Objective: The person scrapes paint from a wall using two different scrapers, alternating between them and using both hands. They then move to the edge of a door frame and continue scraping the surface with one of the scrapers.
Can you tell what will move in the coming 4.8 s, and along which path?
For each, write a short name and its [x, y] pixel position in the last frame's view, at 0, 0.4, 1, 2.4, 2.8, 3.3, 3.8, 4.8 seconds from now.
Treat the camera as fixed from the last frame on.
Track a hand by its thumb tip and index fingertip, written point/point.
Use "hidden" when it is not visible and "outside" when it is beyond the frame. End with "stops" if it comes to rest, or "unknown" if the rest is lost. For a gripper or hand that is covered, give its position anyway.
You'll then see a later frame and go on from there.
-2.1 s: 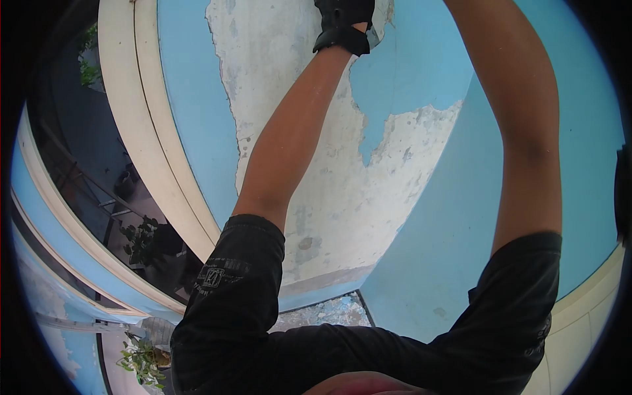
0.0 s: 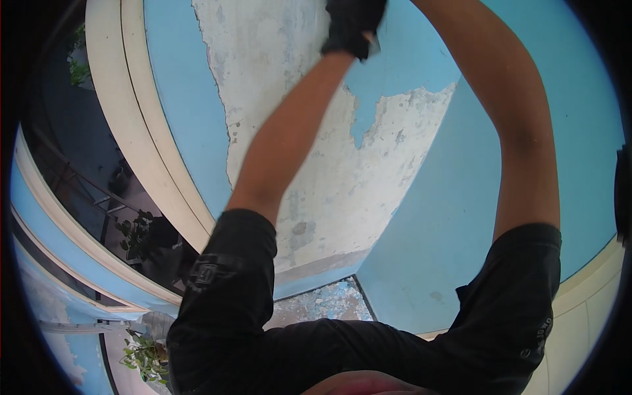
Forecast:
wide scraper with wooden handle: hidden hidden [482, 194] [438, 234] [421, 213] [385, 131] [383, 121] [379, 112]
narrow scraper with black handle: hidden [380, 19] [375, 17] [407, 240] [394, 229] [375, 214] [377, 197] [382, 178]

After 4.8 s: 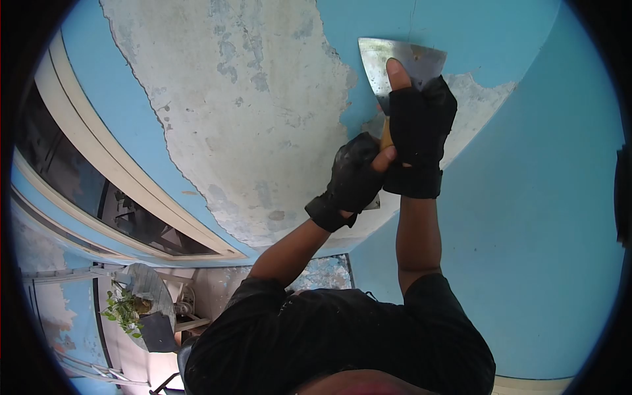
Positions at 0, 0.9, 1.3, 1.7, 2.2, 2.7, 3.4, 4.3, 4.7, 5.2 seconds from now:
wide scraper with wooden handle: [389, 99] [386, 125] [382, 108] [379, 105] [377, 111] [375, 74] [370, 50] [381, 107] [417, 126] [402, 152]
narrow scraper with black handle: [373, 199] [351, 210] [347, 202] [340, 203] [338, 207] [345, 186] [338, 172] [350, 210] [352, 222] [372, 209]
left hand: [395, 149]/[386, 159] [385, 167]/[379, 176] [381, 150]/[383, 162] [376, 151]/[378, 165] [376, 151]/[382, 165] [378, 118]/[386, 135] [375, 94]/[381, 119] [387, 150]/[387, 164] [390, 162]/[385, 159] [387, 152]/[389, 160]
right hand: [392, 66]/[394, 65] [394, 76]/[400, 78] [389, 56]/[406, 62] [390, 50]/[405, 54] [391, 52]/[407, 60] [381, 13]/[406, 20] outside/[396, 2] [394, 41]/[410, 47] [413, 135]/[387, 140] [412, 172]/[395, 180]

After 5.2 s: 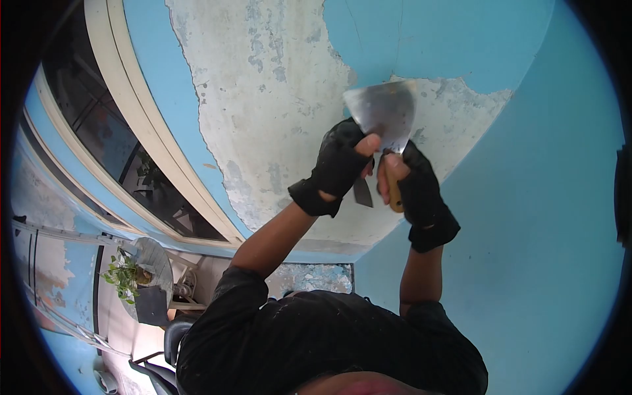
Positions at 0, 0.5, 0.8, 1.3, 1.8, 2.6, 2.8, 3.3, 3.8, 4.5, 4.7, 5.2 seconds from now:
wide scraper with wooden handle: [389, 136] [300, 171] [314, 195] [323, 194] [292, 179] [333, 111] [328, 113] [334, 142] [372, 119] [364, 113] stops
narrow scraper with black handle: [360, 186] [363, 199] [364, 206] [365, 216] [416, 194] [387, 134] [386, 130] [387, 116] [389, 111] [386, 117] [384, 120] [381, 115]
left hand: [375, 135]/[380, 146] [296, 169]/[303, 164] [313, 197]/[320, 193] [314, 194]/[324, 187] [291, 169]/[304, 172] [376, 119]/[374, 120] [362, 113]/[360, 117] [369, 140]/[370, 137] [366, 118]/[386, 93] [365, 113]/[381, 92] [365, 109]/[380, 93] [367, 115]/[380, 92]
right hand: [394, 152]/[381, 160] [344, 201]/[305, 215] [317, 221]/[300, 210] [327, 232]/[324, 216] [418, 189]/[413, 189] [395, 135]/[368, 133] [395, 129]/[368, 122] [400, 115]/[375, 106] [407, 121]/[390, 104] [399, 123]/[384, 105] [396, 124]/[381, 109] [393, 117]/[377, 105]

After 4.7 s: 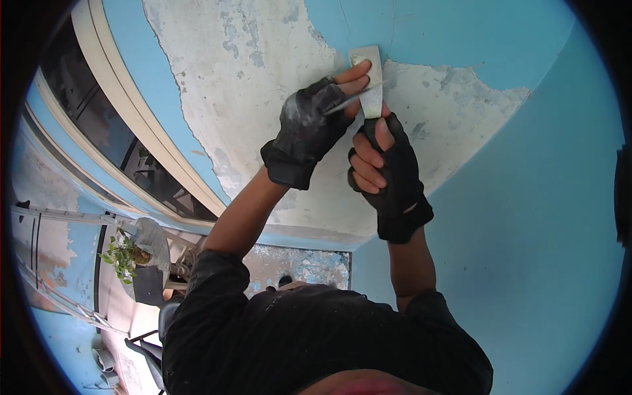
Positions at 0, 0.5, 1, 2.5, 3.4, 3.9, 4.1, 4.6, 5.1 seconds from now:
wide scraper with wooden handle: [348, 102] [354, 103] [347, 101] [294, 212] [353, 253] [391, 283] [393, 293] [413, 284] [409, 289]
narrow scraper with black handle: [372, 112] [370, 106] [370, 102] [372, 206] [364, 265] [382, 228] [384, 246] [341, 262] [319, 255]
left hand: [352, 99]/[368, 81] [355, 105]/[368, 79] [352, 101]/[365, 80] [301, 212]/[317, 218] [356, 254]/[374, 250] [377, 289]/[386, 273] [376, 300]/[388, 289] [347, 269]/[345, 263] [329, 240]/[332, 227]
right hand: [387, 118]/[369, 99] [383, 109]/[363, 94] [379, 102]/[359, 88] [362, 223]/[377, 199] [350, 290]/[370, 262] [384, 321]/[389, 290] [384, 324]/[392, 294] [403, 307]/[417, 285] [416, 313]/[433, 299]

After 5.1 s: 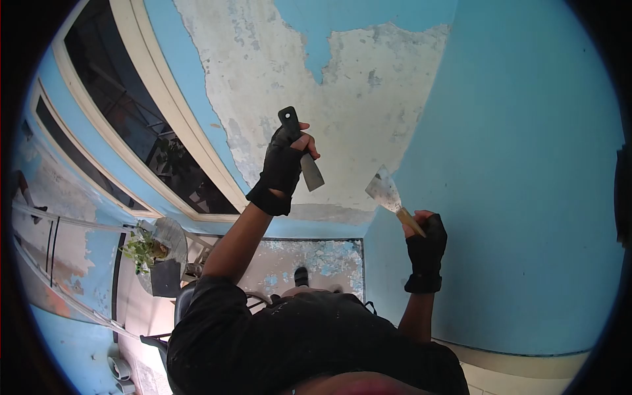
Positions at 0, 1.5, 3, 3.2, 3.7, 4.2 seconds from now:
wide scraper with wooden handle: [393, 201] hidden [362, 174] [360, 176] [375, 182] [383, 173]
narrow scraper with black handle: [301, 150] [368, 190] [326, 102] [336, 110] [339, 112] [345, 107]
left hand: [305, 133]/[308, 129] [362, 189]/[358, 177] [344, 149]/[339, 138] [350, 152]/[347, 145] [351, 141]/[349, 138] [359, 145]/[357, 139]
right hand: [406, 226]/[419, 211] [420, 215]/[408, 212] [348, 184]/[349, 175] [345, 190]/[347, 180] [359, 191]/[361, 184] [366, 182]/[369, 176]

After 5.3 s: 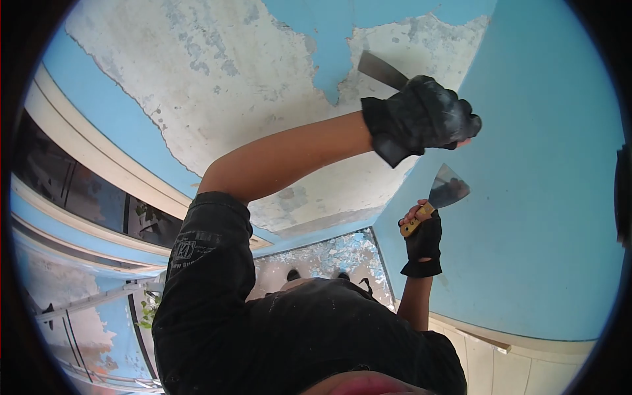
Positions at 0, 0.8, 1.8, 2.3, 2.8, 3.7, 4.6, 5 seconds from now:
wide scraper with wooden handle: [434, 199] [446, 201] [445, 198] [447, 201] [449, 201] [437, 189] [439, 195] [439, 188]
narrow scraper with black handle: [403, 84] [360, 71] [409, 63] [398, 61] [389, 54] [239, 91] [246, 89] [246, 83]
left hand: [463, 135]/[454, 122] [437, 101]/[422, 89] [490, 120]/[477, 101] [471, 125]/[458, 107] [460, 124]/[453, 106] [181, 116]/[163, 92] [180, 157]/[206, 119] [168, 164]/[192, 123]
right hand: [419, 213]/[420, 202] [430, 216]/[431, 205] [428, 212]/[429, 201] [430, 216]/[431, 206] [434, 215]/[434, 205] [421, 207]/[420, 196] [423, 213]/[422, 201] [425, 205]/[424, 194]

